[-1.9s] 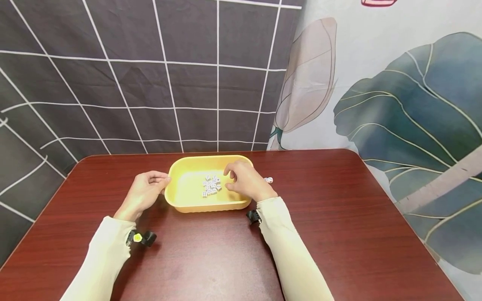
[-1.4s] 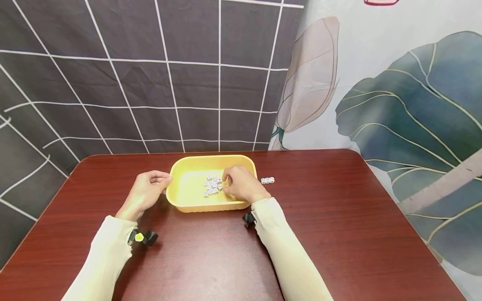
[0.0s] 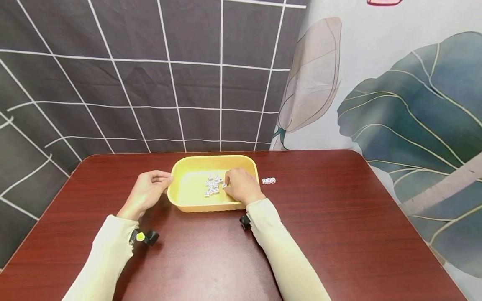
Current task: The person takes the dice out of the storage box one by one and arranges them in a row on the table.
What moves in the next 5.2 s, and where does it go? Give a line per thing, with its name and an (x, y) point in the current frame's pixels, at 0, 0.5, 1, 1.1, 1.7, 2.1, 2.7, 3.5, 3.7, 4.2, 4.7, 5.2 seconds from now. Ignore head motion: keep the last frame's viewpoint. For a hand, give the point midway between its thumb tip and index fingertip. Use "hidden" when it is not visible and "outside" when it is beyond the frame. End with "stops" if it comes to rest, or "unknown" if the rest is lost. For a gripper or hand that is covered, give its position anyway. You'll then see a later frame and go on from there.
small white die: (224, 186) (226, 181) (228, 177) (229, 177) (236, 174) (248, 170) (264, 168) (277, 172) (278, 174) (279, 179) stops
right hand: (229, 189) (230, 185) (233, 181) (233, 180) (241, 177) (251, 173) (267, 172) (281, 174) (283, 176) (285, 181) (283, 182) (283, 176)

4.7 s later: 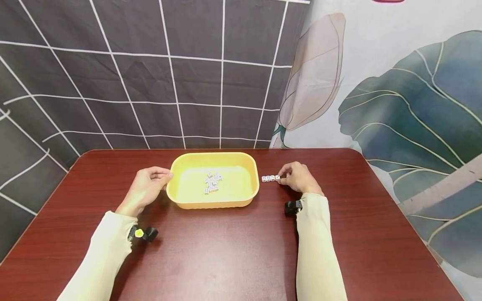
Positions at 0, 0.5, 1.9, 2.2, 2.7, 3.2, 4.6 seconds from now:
right hand: (283, 180) (283, 174) (255, 165) (247, 167) (234, 171) (228, 176) (225, 182)

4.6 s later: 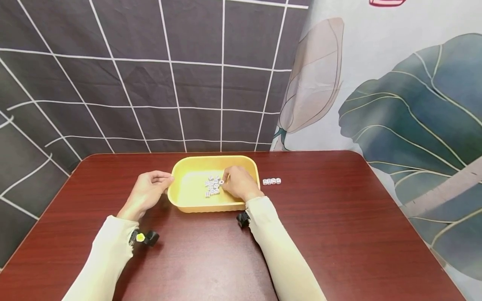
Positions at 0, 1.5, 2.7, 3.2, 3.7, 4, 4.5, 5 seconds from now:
small white die: (221, 182) (242, 170) (269, 165) (277, 169) (284, 173) (285, 177) stops
right hand: (226, 185) (247, 173) (275, 169) (283, 172) (289, 176) (291, 179) (289, 182) (289, 178)

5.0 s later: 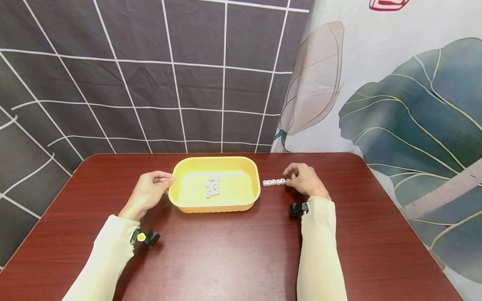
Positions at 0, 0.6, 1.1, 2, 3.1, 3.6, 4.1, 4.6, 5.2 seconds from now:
right hand: (289, 179) (283, 169) (268, 167) (245, 170) (224, 182) (220, 182) (226, 184) stops

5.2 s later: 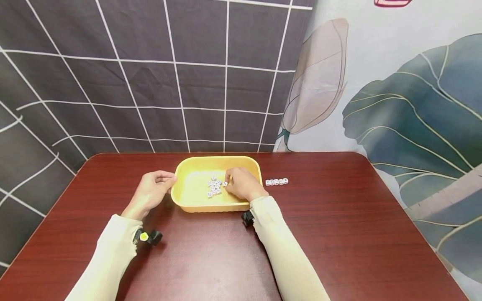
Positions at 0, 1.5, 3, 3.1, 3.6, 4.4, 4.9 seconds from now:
small white die: (225, 184) (237, 174) (272, 165) (274, 165) (284, 168) (291, 177) (290, 179)
right hand: (228, 187) (241, 177) (277, 169) (279, 169) (289, 172) (296, 180) (295, 181)

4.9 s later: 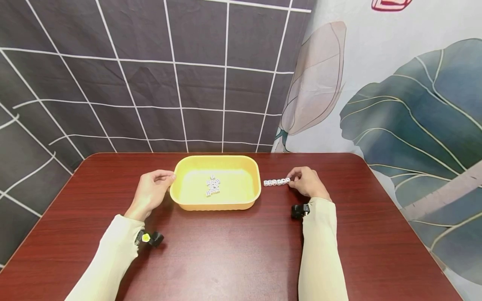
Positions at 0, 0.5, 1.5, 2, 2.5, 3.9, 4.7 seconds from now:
right hand: (293, 182) (291, 184) (279, 169) (262, 168) (247, 171) (223, 184) (224, 187)

